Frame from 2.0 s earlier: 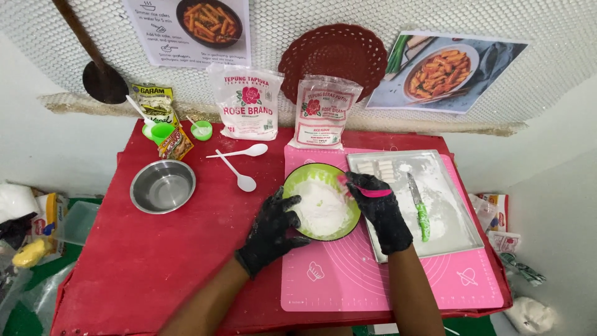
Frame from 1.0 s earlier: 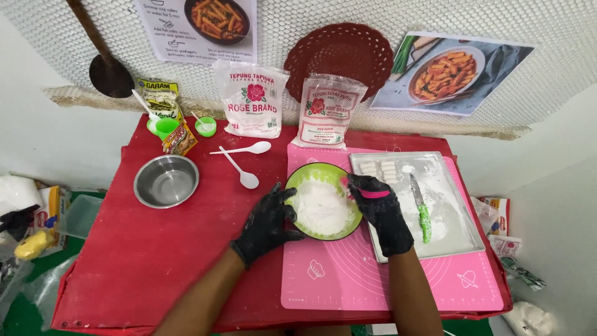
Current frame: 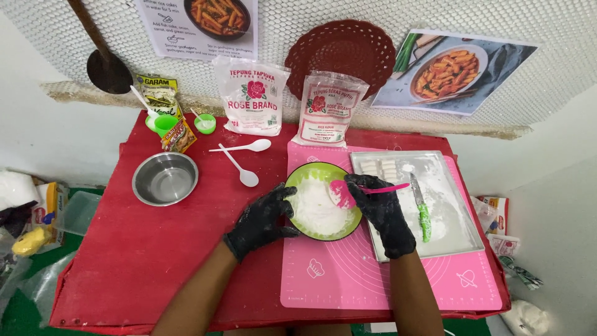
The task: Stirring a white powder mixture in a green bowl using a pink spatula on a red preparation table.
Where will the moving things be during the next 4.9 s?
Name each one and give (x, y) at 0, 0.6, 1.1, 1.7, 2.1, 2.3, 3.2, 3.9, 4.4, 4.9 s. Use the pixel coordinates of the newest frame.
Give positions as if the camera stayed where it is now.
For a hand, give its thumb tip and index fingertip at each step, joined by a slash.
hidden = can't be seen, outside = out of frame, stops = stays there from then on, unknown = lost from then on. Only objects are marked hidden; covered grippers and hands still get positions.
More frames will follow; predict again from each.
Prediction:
pink spatula: (366, 191) (345, 202) (343, 201) (338, 202) (338, 202) (332, 207) (338, 203) (337, 205) (348, 199) (348, 203)
left hand: (301, 234)/(292, 214) (301, 235)/(292, 215) (301, 234)/(292, 215) (300, 233)/(292, 214) (302, 233)/(293, 213) (301, 234)/(292, 214) (301, 234)/(293, 214) (302, 235)/(292, 214) (302, 233)/(294, 211) (302, 233)/(298, 199)
right hand: (345, 188)/(347, 182) (329, 199)/(329, 187) (333, 199)/(330, 185) (331, 197)/(327, 185) (325, 197)/(323, 186) (316, 199)/(317, 193) (324, 195)/(323, 186) (322, 197)/(321, 189) (332, 199)/(328, 190) (335, 201)/(330, 192)

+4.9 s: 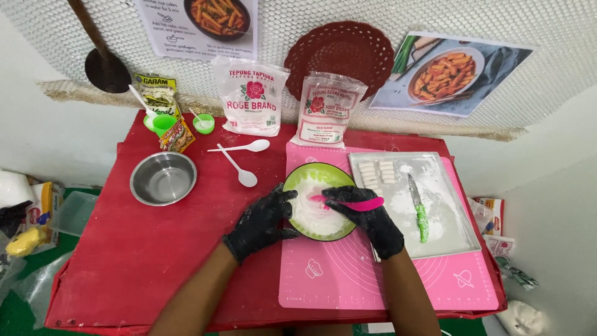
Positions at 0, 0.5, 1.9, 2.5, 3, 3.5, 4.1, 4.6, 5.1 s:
pink spatula: (346, 203) (338, 209) (343, 203) (346, 198) (362, 196) (365, 192) (355, 198) (363, 192) (355, 192)
left hand: (300, 233)/(297, 199) (300, 234)/(293, 211) (299, 235)/(292, 210) (299, 234)/(294, 208) (298, 235)/(295, 202) (293, 238)/(286, 217) (293, 236)/(288, 213) (294, 237)/(292, 208) (294, 238)/(291, 206)
right hand: (333, 202)/(328, 192) (318, 203)/(318, 193) (331, 199)/(329, 189) (339, 190)/(334, 184) (337, 188)/(342, 181) (345, 186)/(348, 177) (340, 193)/(340, 180) (343, 187)/(344, 177) (342, 192)/(346, 175)

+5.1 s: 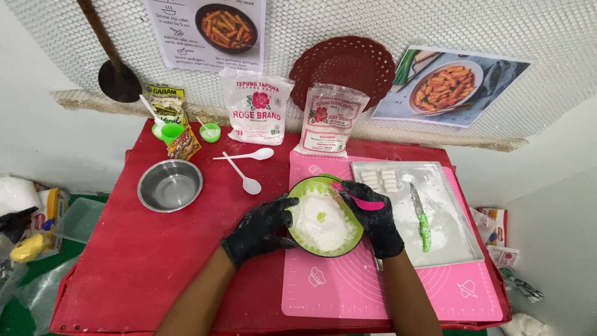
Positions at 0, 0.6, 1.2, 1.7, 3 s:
right hand: (345, 200)/(348, 183) (341, 201)/(337, 189) (339, 197)/(336, 186) (342, 199)/(343, 185) (352, 189)/(346, 177)

